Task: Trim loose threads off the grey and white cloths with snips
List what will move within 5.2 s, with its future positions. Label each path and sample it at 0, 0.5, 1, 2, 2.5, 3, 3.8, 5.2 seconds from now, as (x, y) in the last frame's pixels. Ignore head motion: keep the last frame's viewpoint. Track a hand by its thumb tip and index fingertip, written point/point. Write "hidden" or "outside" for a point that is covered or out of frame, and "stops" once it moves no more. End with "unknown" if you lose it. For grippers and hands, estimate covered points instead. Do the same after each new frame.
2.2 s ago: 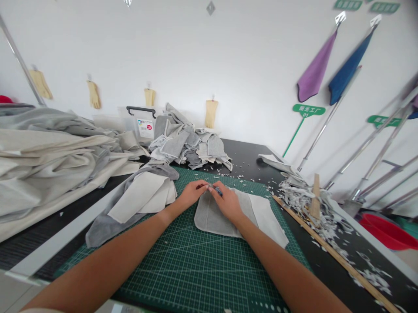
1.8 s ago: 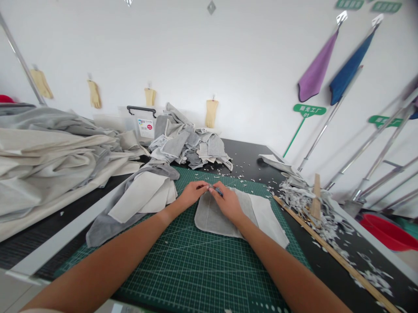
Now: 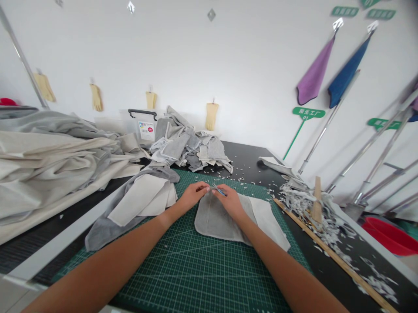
blue-handled thread snips: (219, 191) (224, 187) (262, 162) (344, 152) (323, 158) (294, 176) (265, 206) (277, 188)
grey and white panelled cloth: (240, 221) (241, 220) (248, 200) (265, 211) (253, 191) (293, 225) (233, 220) (265, 238)
left hand: (209, 189)/(211, 191) (212, 196)/(209, 199) (213, 184)/(210, 192) (212, 144)/(209, 154) (208, 145)/(209, 159) (244, 192)/(246, 164) (226, 147)/(226, 163) (272, 240)/(272, 226)
right hand: (215, 190)/(214, 190) (219, 186)/(219, 190) (254, 161)/(254, 165) (318, 153)/(330, 169) (305, 158)/(317, 174) (279, 175)/(276, 185) (253, 205)/(253, 213) (264, 190)/(267, 201)

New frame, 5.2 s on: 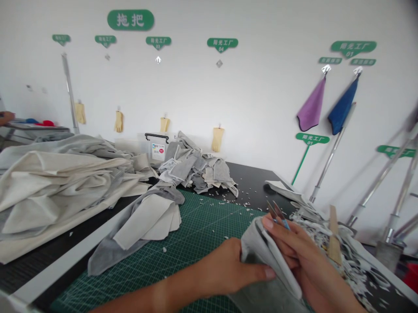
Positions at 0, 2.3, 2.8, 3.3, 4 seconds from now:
blue-handled thread snips: (280, 218) (290, 217) (284, 216) (282, 219) (218, 227)
grey and white panelled cloth: (268, 272) (60, 159) (70, 161) stops
large grey cloth: (116, 233) (116, 233) (116, 233) (150, 210) (170, 217)
white cloth: (150, 220) (150, 220) (150, 220) (163, 226) (171, 240)
left hand: (277, 277)/(278, 261) (102, 171)/(81, 161) (166, 187)/(164, 182) (179, 207)/(180, 206) (193, 235)/(193, 220)
right hand: (267, 220)/(271, 232) (282, 219)/(280, 225) (277, 220)/(273, 225) (276, 222)/(271, 228) (213, 226)/(214, 222)

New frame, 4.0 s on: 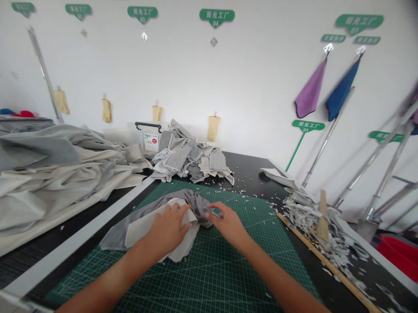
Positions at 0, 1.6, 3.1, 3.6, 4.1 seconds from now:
blue-handled thread snips: (214, 215) hidden (380, 107) (321, 189) (283, 241)
large grey cloth: (160, 209) hidden (271, 180) (257, 223) (227, 259)
white cloth: (162, 231) (145, 204) (142, 198) stops
left hand: (189, 224)/(189, 209) (123, 195)/(126, 198) (210, 158)/(215, 163) (200, 192)/(203, 195) (202, 212)/(192, 221)

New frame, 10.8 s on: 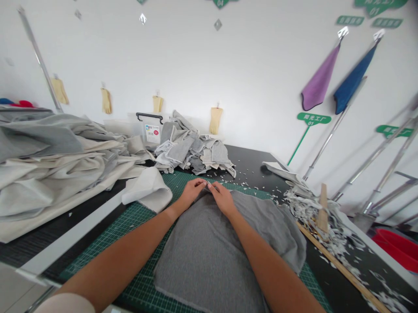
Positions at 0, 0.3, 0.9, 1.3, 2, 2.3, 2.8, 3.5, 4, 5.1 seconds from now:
blue-handled thread snips: (214, 186) (214, 186) (215, 187) (215, 187) (218, 186) (216, 188) (219, 186) (219, 187) (224, 185) (247, 166)
large grey cloth: (224, 246) (224, 246) (224, 247) (224, 246) (224, 246) (224, 247) (225, 247) (225, 246) (225, 245) (230, 238)
left hand: (206, 183)/(208, 184) (206, 183)/(208, 184) (206, 184)/(208, 185) (206, 184)/(208, 186) (207, 184)/(208, 185) (208, 185)/(209, 186) (208, 186)/(209, 187) (209, 188)/(209, 188) (210, 190)/(210, 191) (212, 197)/(207, 201)
right hand: (211, 185)/(210, 190) (211, 186)/(211, 192) (211, 186)/(211, 193) (211, 186)/(212, 193) (212, 184)/(211, 188) (211, 186)/(210, 190) (213, 185)/(213, 188) (214, 186)/(213, 188) (217, 182)/(217, 185) (238, 165)/(241, 170)

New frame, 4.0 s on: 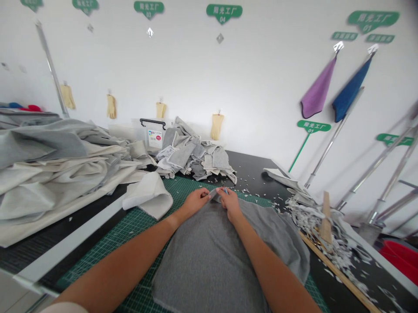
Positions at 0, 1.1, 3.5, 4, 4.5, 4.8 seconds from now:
blue-handled thread snips: (225, 191) (248, 173) (286, 211) (245, 205) (220, 196) (217, 198)
large grey cloth: (225, 255) (231, 247) (224, 253) (220, 257) (215, 257) (214, 258)
left hand: (211, 197)/(211, 197) (212, 204)/(207, 207) (200, 191)/(199, 194) (204, 194)/(204, 195) (207, 196)/(209, 198) (207, 195)/(208, 197)
right hand: (217, 189)/(218, 191) (239, 172)/(242, 177) (279, 209)/(279, 215) (240, 204)/(239, 209) (218, 196)/(215, 194) (212, 198)/(211, 198)

